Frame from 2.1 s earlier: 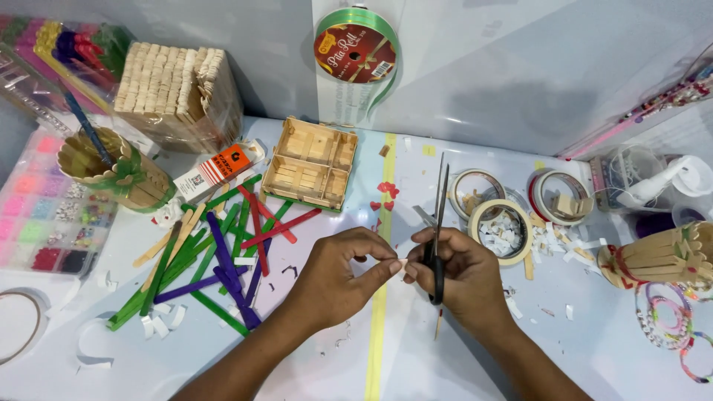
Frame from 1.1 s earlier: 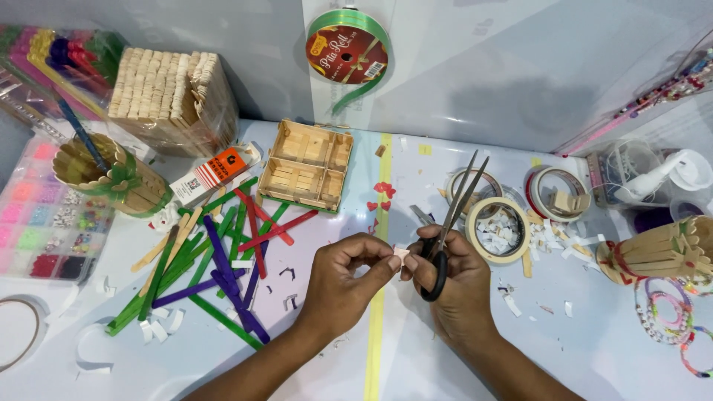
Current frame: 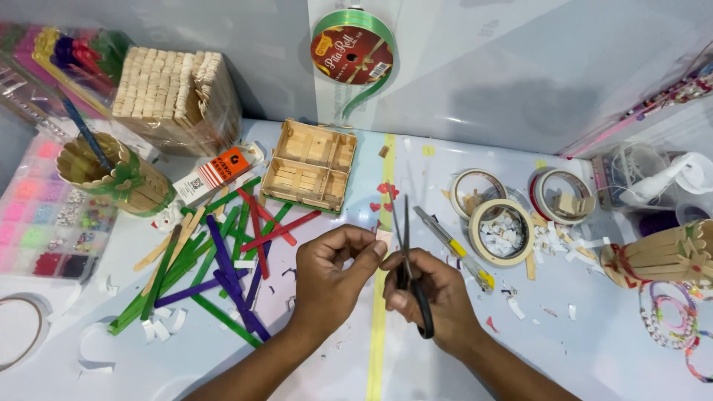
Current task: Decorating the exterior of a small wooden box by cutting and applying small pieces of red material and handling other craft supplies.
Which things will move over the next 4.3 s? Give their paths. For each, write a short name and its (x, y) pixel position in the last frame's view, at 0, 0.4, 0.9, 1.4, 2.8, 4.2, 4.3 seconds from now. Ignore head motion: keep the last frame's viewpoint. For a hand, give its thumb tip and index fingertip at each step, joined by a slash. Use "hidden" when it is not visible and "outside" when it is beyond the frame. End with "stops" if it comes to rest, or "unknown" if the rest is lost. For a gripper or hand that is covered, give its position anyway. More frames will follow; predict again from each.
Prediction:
black-handled scissors: (405, 261) (398, 268) (395, 266) (393, 266) (394, 263) (424, 244) (446, 222)
right hand: (389, 295)/(384, 270) (383, 302)/(378, 280) (379, 299)/(376, 280) (378, 300)/(378, 284) (379, 300)/(380, 281) (397, 273)/(401, 252) (413, 250)/(420, 226)

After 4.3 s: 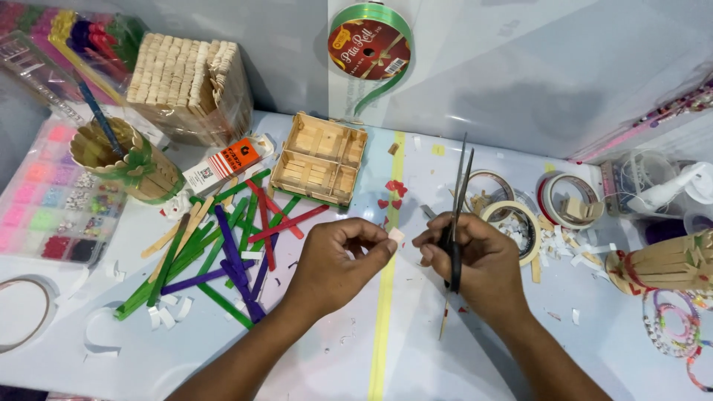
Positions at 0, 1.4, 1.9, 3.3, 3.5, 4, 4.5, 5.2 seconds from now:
black-handled scissors: (456, 221) (423, 257) (402, 259) stops
left hand: (391, 247)/(390, 246) (378, 228)/(377, 233) (383, 232)/(383, 237) (384, 235)/(385, 245) (384, 236)/(385, 243) (384, 235)/(385, 243) stops
right hand: (422, 247)/(429, 224) (411, 285)/(400, 267) (392, 289)/(385, 277) (396, 292)/(386, 276) (398, 293)/(389, 277) (395, 293)/(390, 280) (395, 293)/(390, 278) (391, 291)/(386, 274)

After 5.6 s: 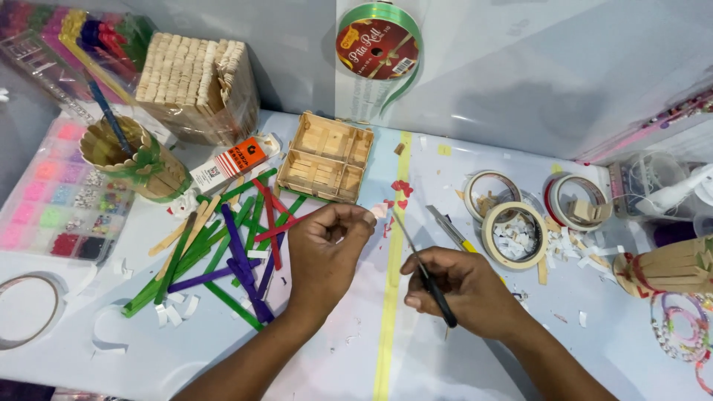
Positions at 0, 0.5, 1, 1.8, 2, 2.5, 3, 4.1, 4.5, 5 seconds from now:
black-handled scissors: (419, 263) (453, 205) (425, 209) (416, 258) (415, 257) (413, 254) (409, 252) (413, 252) (389, 262) (383, 266)
small pink-backed craft cutout: (380, 209) (402, 227) (409, 240) (392, 225) (393, 227) (393, 227) (391, 227) (385, 222) (356, 199) (371, 217)
left hand: (369, 218)/(370, 221) (393, 234)/(393, 233) (405, 246)/(406, 232) (392, 232)/(365, 231) (392, 235)/(364, 229) (391, 237)/(368, 226) (387, 238)/(369, 221) (384, 228)/(363, 215) (356, 207)/(336, 199) (368, 224)/(353, 200)
right hand: (406, 302)/(403, 278) (409, 234)/(422, 206) (412, 244)/(408, 220) (398, 297)/(395, 273) (397, 295)/(393, 273) (397, 294)/(392, 272) (394, 293)/(391, 272) (394, 291)/(391, 248) (387, 293)/(395, 252) (383, 298)/(398, 258)

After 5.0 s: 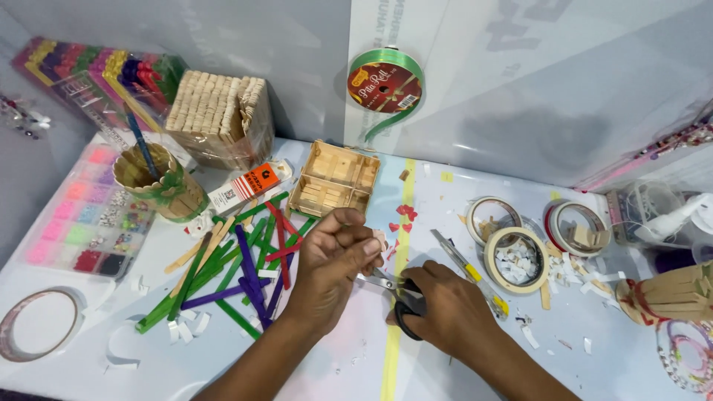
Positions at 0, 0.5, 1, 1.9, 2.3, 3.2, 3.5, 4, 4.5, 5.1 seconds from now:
small pink-backed craft cutout: (379, 238) (370, 237) (380, 238) (395, 249) stops
yellow utility knife: (470, 271) (470, 271) (448, 250) (445, 268) (436, 265) (440, 266) (443, 268) (441, 262) (441, 255) (442, 262)
left hand: (376, 246)/(362, 223) (366, 243)/(372, 221) (379, 240)/(377, 226) (391, 251)/(396, 238) (389, 253)/(396, 239) (391, 259)/(396, 244) (393, 259)/(397, 245) (394, 259)/(397, 241) (390, 251)/(387, 239) (394, 254)/(393, 242)
right hand: (389, 319)/(404, 280) (407, 325)/(402, 283) (450, 259)/(449, 247) (419, 261)/(412, 258) (410, 259)/(402, 247) (413, 264)/(403, 252) (412, 266)/(403, 253) (423, 266)/(409, 262) (412, 258)/(408, 248) (411, 259)/(405, 249)

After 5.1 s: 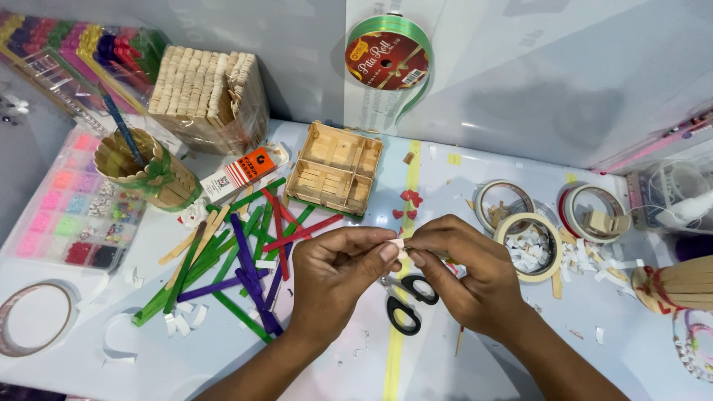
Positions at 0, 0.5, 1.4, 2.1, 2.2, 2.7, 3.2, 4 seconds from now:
small pink-backed craft cutout: (398, 247) (398, 245) (407, 258) (392, 244) (393, 243) (391, 239) (386, 234) (368, 226)
yellow utility knife: (448, 263) (445, 262) (460, 260) (458, 249) (455, 249) (449, 245) (466, 265) (497, 299)
left hand: (395, 251)/(394, 237) (393, 250)/(394, 234) (403, 262)/(406, 247) (386, 246)/(388, 230) (388, 246)/(389, 232) (388, 241)/(385, 230) (383, 238)/(375, 213) (366, 226)/(364, 218)
right hand: (413, 255)/(406, 244) (415, 253)/(407, 242) (426, 268)/(411, 255) (431, 242)/(419, 227) (428, 243)/(415, 232) (427, 242)/(412, 237) (418, 251)/(430, 237) (405, 317)/(401, 286)

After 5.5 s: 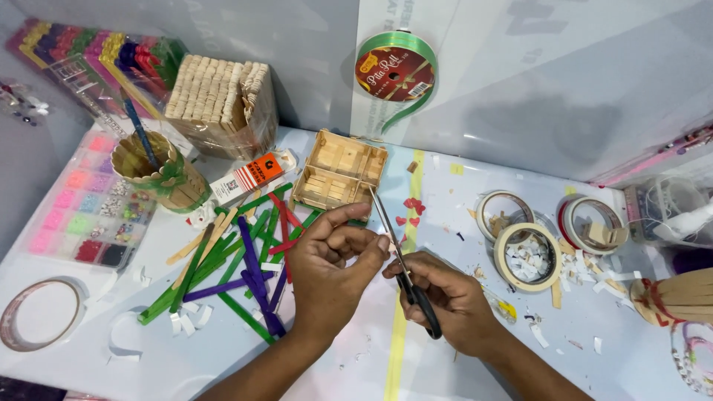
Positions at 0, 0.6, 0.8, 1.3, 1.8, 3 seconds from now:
right hand: (402, 308)/(387, 272) (407, 310)/(399, 256) (406, 309)/(397, 254) (403, 306)/(393, 258) (402, 305)/(392, 259) (414, 306)/(404, 257)

